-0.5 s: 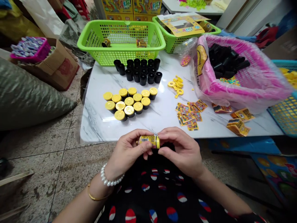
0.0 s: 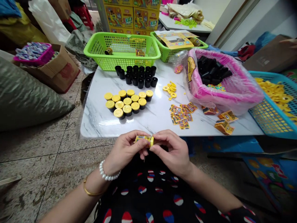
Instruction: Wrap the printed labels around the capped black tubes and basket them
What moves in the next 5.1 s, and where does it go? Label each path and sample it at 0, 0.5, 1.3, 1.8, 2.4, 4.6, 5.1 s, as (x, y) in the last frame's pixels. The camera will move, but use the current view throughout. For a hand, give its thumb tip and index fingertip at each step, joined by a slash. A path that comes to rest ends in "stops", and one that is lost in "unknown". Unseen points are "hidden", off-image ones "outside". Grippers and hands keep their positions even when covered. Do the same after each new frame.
yellow-capped black tube with printed label: (145, 141) (151, 143) (147, 141) (147, 141) (149, 145) (144, 45) hidden
left hand: (151, 140)/(152, 139) (153, 149)/(151, 142) (152, 139)/(152, 138) (152, 143)/(151, 136) (153, 141)/(153, 141) unknown
right hand: (153, 147)/(154, 139) (157, 152)/(159, 142) (154, 152)/(152, 134) (152, 150)/(153, 140) (154, 157)/(152, 142) (149, 50)/(152, 48) (174, 106)/(176, 106)

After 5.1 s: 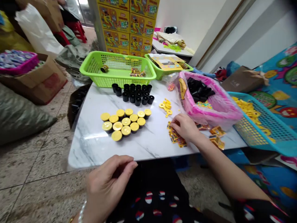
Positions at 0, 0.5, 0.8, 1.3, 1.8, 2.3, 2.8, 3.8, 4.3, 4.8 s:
black tube with yellow cap: (117, 136) (117, 136) (117, 136) (117, 136) (117, 136) (117, 136) (117, 136) (120, 138) (124, 153) (125, 157)
yellow printed label sleeve: hidden (171, 124) (136, 174) (139, 157) (141, 155) (139, 165) (133, 167) (109, 169) (106, 164) (110, 165)
yellow printed label sleeve: hidden hidden hidden (143, 154) (150, 146) (153, 142) stops
yellow printed label sleeve: hidden hidden hidden (143, 155) (151, 147) (153, 143) stops
left hand: (133, 162)/(132, 162) (142, 169)/(141, 165) (138, 168)/(137, 169) (130, 155)/(132, 155) (137, 154)/(138, 158) (130, 168)/(130, 166) (127, 177)/(128, 176) (102, 171)/(107, 174) (99, 165)/(104, 166) (108, 163)/(111, 166)
right hand: (172, 124)/(174, 125) (172, 125)/(173, 127) (138, 173)/(138, 159) (145, 154)/(147, 157) (151, 148)/(156, 150) (139, 161)/(143, 169) (135, 165)/(137, 174) (118, 142)/(116, 141) (123, 161)/(118, 145) (123, 164)/(123, 153)

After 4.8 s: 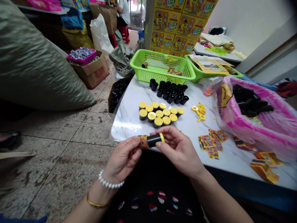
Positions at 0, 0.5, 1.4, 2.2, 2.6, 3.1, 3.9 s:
black tube with yellow cap: (155, 140) (159, 142) (160, 153) (163, 152) (166, 156) (178, 110) hidden
yellow printed label sleeve: (143, 142) (152, 141) (157, 152) (162, 151) (164, 155) (177, 109) hidden
left hand: (143, 139)/(142, 143) (143, 142)/(142, 135) (162, 158)/(161, 148) (166, 157)/(167, 147) (169, 155)/(169, 154) (154, 137)/(153, 137) (171, 150)/(169, 147)
right hand: (156, 144)/(157, 135) (159, 149)/(163, 137) (169, 160)/(169, 151) (174, 160)/(171, 144) (174, 157)/(173, 152) (185, 111)/(179, 106) (181, 132)/(181, 132)

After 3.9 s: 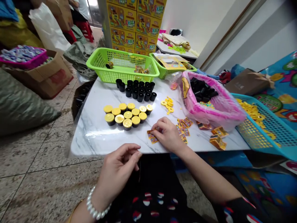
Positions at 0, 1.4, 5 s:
yellow printed label sleeve: (153, 136) (133, 157) hidden
left hand: (142, 152)/(141, 149) (130, 163)/(131, 164) unknown
right hand: (154, 129)/(153, 130) (134, 157)/(132, 162) unknown

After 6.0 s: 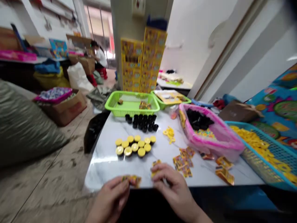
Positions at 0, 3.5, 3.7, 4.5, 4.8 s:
black tube with yellow cap: hidden hidden (148, 187) (158, 179) (152, 193)
yellow printed label sleeve: hidden hidden (135, 183) (148, 181) (145, 191)

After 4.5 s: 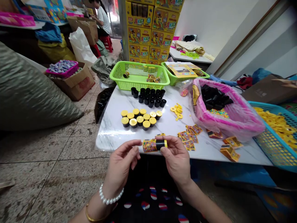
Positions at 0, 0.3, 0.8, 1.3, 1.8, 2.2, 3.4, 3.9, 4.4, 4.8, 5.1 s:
black tube with yellow cap: (159, 145) (152, 155) (149, 157) (149, 154) (147, 153) (148, 152) (138, 117) hidden hidden hidden hidden
yellow printed label sleeve: (149, 146) (145, 153) (147, 157) (147, 154) (145, 153) (147, 152) (137, 117) hidden hidden hidden hidden
yellow printed label sleeve: (161, 135) (161, 135) (161, 135) (161, 135) (161, 135) (161, 135) (161, 135) (161, 135) (161, 135) (162, 139) (160, 142)
left hand: (138, 147)/(139, 142) (149, 162)/(149, 149) (150, 160)/(151, 151) (151, 160)/(151, 151) (151, 158)/(150, 149) (152, 157)/(153, 149) (127, 137)/(129, 134) (140, 149)/(140, 148) (157, 155)/(156, 155) (150, 150)/(149, 152) (148, 150)/(145, 157)
right hand: (161, 148)/(164, 140) (155, 163)/(156, 150) (156, 164)/(157, 153) (153, 161)/(153, 153) (154, 159)/(154, 150) (154, 161)/(155, 152) (141, 114)/(142, 112) (146, 131)/(147, 129) (161, 128)/(157, 123) (163, 138)/(160, 134) (163, 138)/(160, 139)

